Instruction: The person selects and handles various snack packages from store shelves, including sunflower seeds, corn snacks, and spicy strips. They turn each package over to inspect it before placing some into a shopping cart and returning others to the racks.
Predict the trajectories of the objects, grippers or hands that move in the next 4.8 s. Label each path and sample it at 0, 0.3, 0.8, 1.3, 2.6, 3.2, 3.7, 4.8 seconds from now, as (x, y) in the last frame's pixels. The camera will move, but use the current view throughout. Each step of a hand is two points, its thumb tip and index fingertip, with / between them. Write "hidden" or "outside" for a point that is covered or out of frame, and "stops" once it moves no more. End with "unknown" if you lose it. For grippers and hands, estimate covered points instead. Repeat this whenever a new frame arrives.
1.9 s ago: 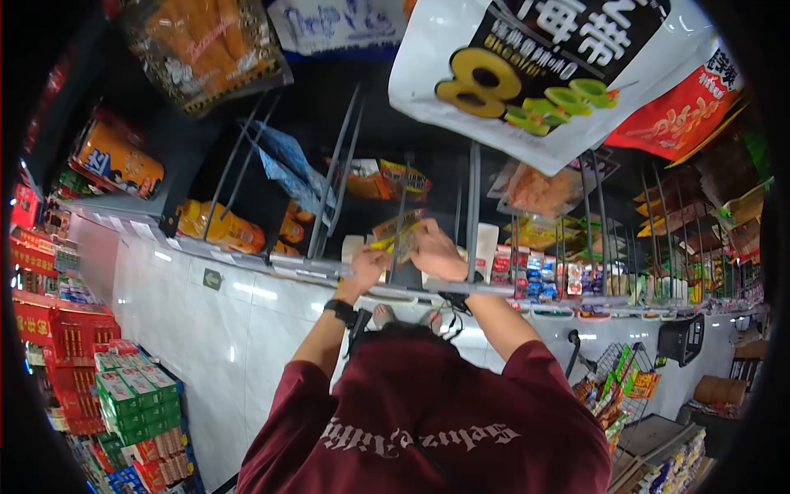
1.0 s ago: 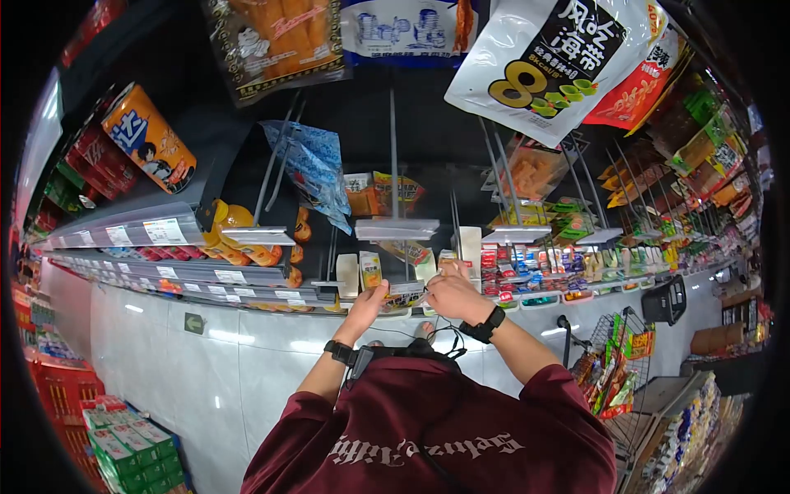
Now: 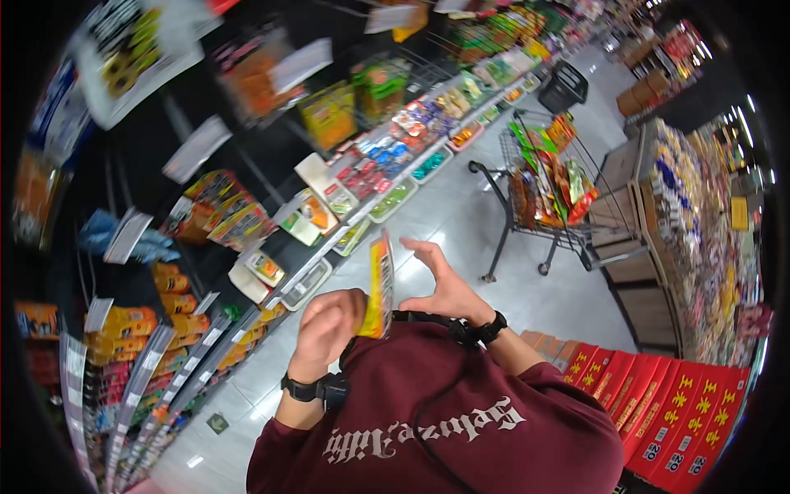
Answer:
red and yellow spicy strip packet: (379, 287) (545, 279) (596, 168) (570, 120) (555, 117) stops
green spicy strip packet: (381, 89) (381, 89) (381, 89) (381, 89) (381, 89) (381, 89) (387, 89) (423, 103)
left hand: (337, 311)/(350, 328) (469, 268)/(491, 265) (575, 207)/(564, 178) (550, 145)/(543, 136) (526, 134)/(521, 134) (454, 157)/(449, 155) (413, 88)/(403, 81) (422, 79)/(420, 94)
right hand: (405, 314)/(406, 244) (531, 304)/(523, 241) (584, 213)/(580, 203) (574, 164)/(571, 160) (549, 124)/(544, 120) (488, 112)/(483, 111) (433, 58)/(426, 55) (449, 67)/(455, 78)

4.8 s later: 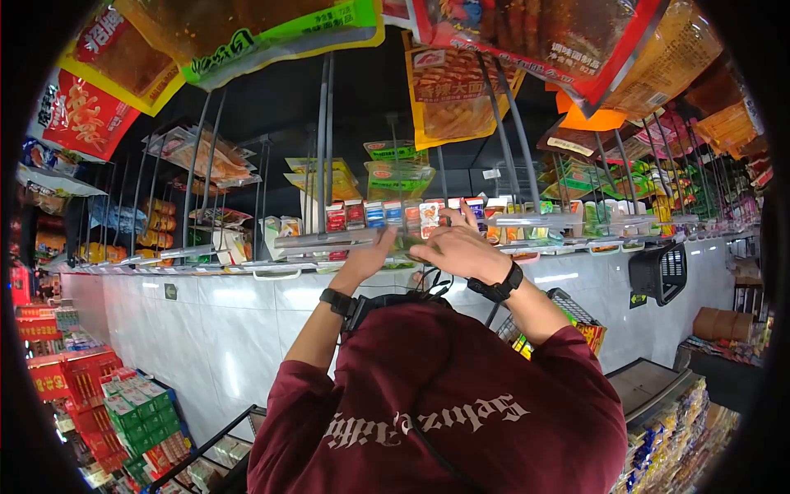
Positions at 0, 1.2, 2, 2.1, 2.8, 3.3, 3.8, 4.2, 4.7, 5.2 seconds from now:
green spicy strip packet: (405, 242) (395, 356) (509, 370) (517, 367) (518, 401) stops
yellow spicy gluten packet: (459, 93) (459, 93) (459, 93) (459, 93) (459, 93) (459, 93) (459, 93) (459, 93) (457, 108) (470, 150)
left hand: (393, 231)/(392, 239) (361, 364)/(372, 375) (501, 408)/(509, 392) (515, 409)/(521, 393) (511, 418)/(520, 411) (392, 355)/(404, 351) (358, 295)/(367, 288) (418, 185)/(406, 153) (444, 140)/(431, 122) (436, 159)/(438, 164)
right hand: (418, 250)/(435, 257) (407, 382)/(433, 351) (543, 410)/(549, 399) (547, 412)/(555, 397) (545, 418)/(553, 416) (479, 365)/(482, 357) (448, 294)/(448, 283) (488, 174)/(504, 151) (488, 126)/(501, 98) (501, 163)/(506, 140)

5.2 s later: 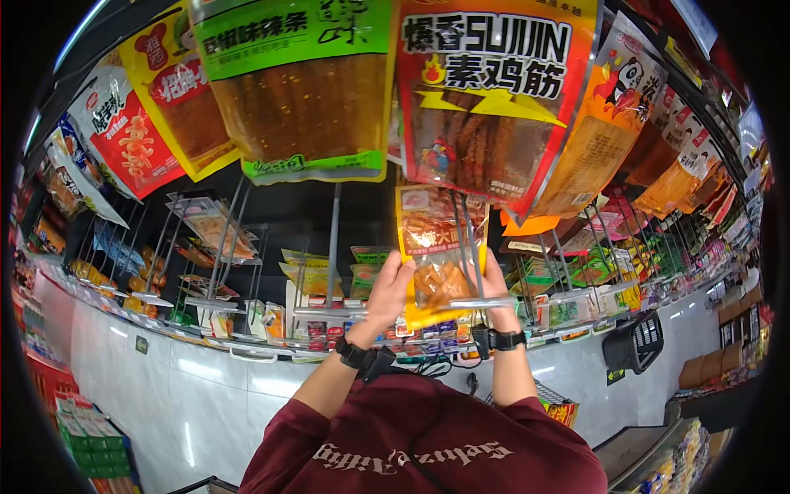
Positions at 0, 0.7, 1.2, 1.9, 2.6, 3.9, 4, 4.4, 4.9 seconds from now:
yellow spicy gluten packet: (442, 256) (458, 381) (486, 403) (476, 467) stops
yellow spicy gluten packet: hidden (439, 201) (439, 201) (439, 201) (439, 201) (435, 230) (436, 238) (455, 295) (458, 392)
left hand: (413, 262)/(414, 266) (382, 429)/(396, 403) (420, 478)/(432, 460) outside (425, 459)/(432, 453) (422, 242)/(415, 218) (423, 251)/(422, 232) (421, 322)/(424, 291) (407, 414)/(420, 381)
right hand: (464, 265)/(469, 246) (435, 428)/(438, 415) (462, 493)/(479, 475) outside (480, 466)/(486, 459) (469, 240)/(476, 226) (471, 248)/(474, 237) (474, 324)/(473, 321) (456, 424)/(457, 423)

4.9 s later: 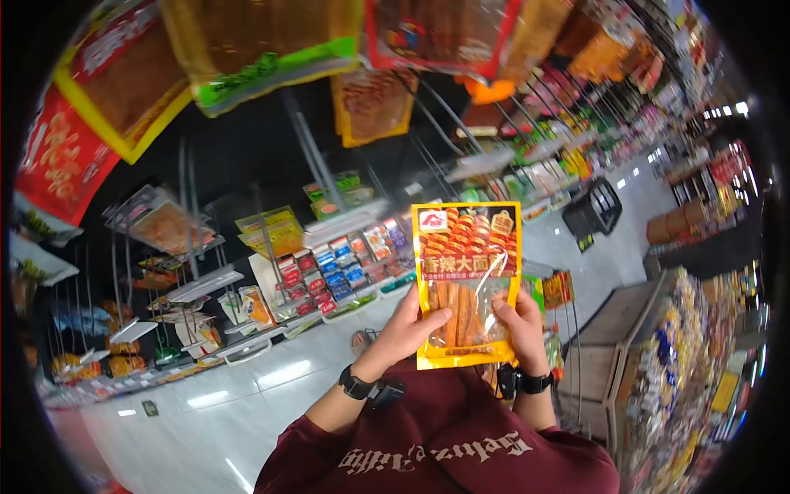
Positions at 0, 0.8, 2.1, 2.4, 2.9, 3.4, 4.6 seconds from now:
yellow spicy gluten packet: (467, 285) (514, 316) (500, 364) stops
left hand: (448, 312)/(442, 274) (544, 339)/(542, 320) (453, 371)/(455, 362) (369, 381)/(375, 373) (300, 365)/(306, 358) (261, 338)/(265, 331) (164, 263)/(153, 251)
right hand: (495, 302)/(495, 301) (566, 346)/(566, 341) (513, 358)/(512, 350) (435, 375)/(432, 365) (353, 350)/(349, 342) (298, 300)/(290, 290) (193, 255)/(195, 224)

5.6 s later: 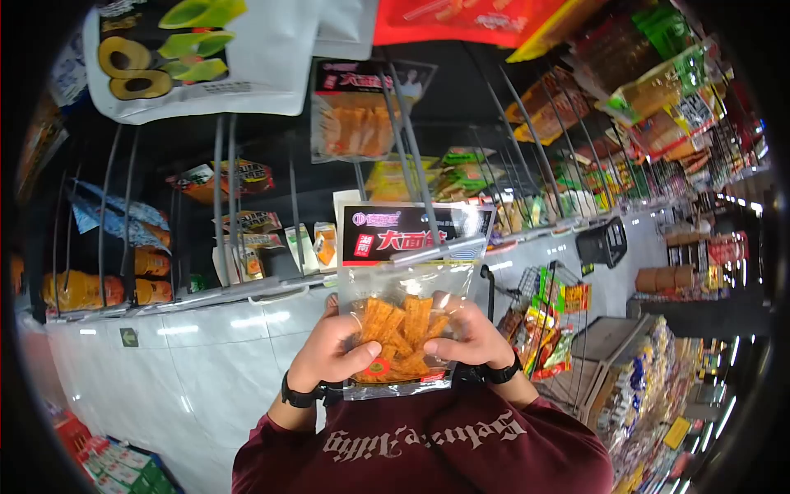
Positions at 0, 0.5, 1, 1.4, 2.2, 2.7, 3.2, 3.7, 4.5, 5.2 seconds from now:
clear gluten packet with black top: (405, 300) (426, 312) (503, 333) (517, 322) (523, 308) (541, 349) stops
left hand: (376, 347)/(382, 323) (434, 356)/(440, 341) (546, 383)/(541, 371) (564, 364)/(560, 352) (564, 333)/(562, 326) (591, 365)/(592, 352) (565, 367)/(564, 352) (454, 417)/(449, 403) (501, 294)/(496, 283) (495, 188)/(495, 168)
right hand: (425, 345)/(417, 318) (474, 365)/(466, 344) (566, 373)/(565, 363) (578, 357)/(579, 355) (588, 337)/(587, 327) (592, 363)/(596, 359) (582, 345)/(582, 337) (492, 389)/(488, 381) (541, 259)/(538, 253) (510, 190)/(503, 183)

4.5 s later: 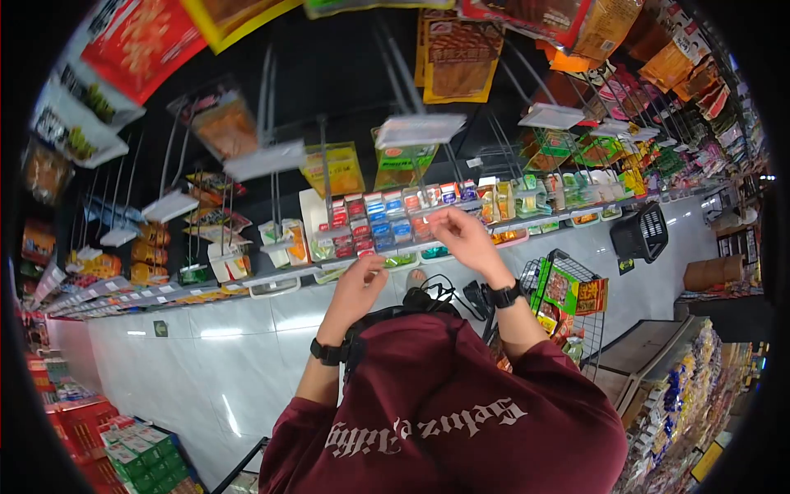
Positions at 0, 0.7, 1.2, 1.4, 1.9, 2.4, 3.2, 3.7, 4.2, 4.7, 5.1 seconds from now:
green spicy strip packet: (405, 163) (401, 158) (400, 165) (402, 166) (415, 218) (422, 237) (420, 315) (507, 346) (587, 344) (584, 360) (573, 356)
left hand: (384, 274)/(382, 262) (399, 159)/(398, 137) (397, 172)/(396, 162) (401, 178)/(400, 174) (402, 211)/(404, 208) (403, 242)/(402, 241) (397, 322)/(400, 318) (503, 320)/(519, 309) (572, 380)/(571, 368) (566, 384)/(568, 373) (516, 371)/(520, 361)
right hand: (434, 230)/(431, 223) (429, 160)/(421, 153) (432, 158)/(421, 153) (435, 159)/(423, 144) (446, 192)/(433, 182) (465, 215)/(463, 208) (447, 345)/(469, 308) (522, 391)/(521, 368) (586, 380)/(588, 367) (584, 383)/(585, 377) (563, 378)/(566, 370)

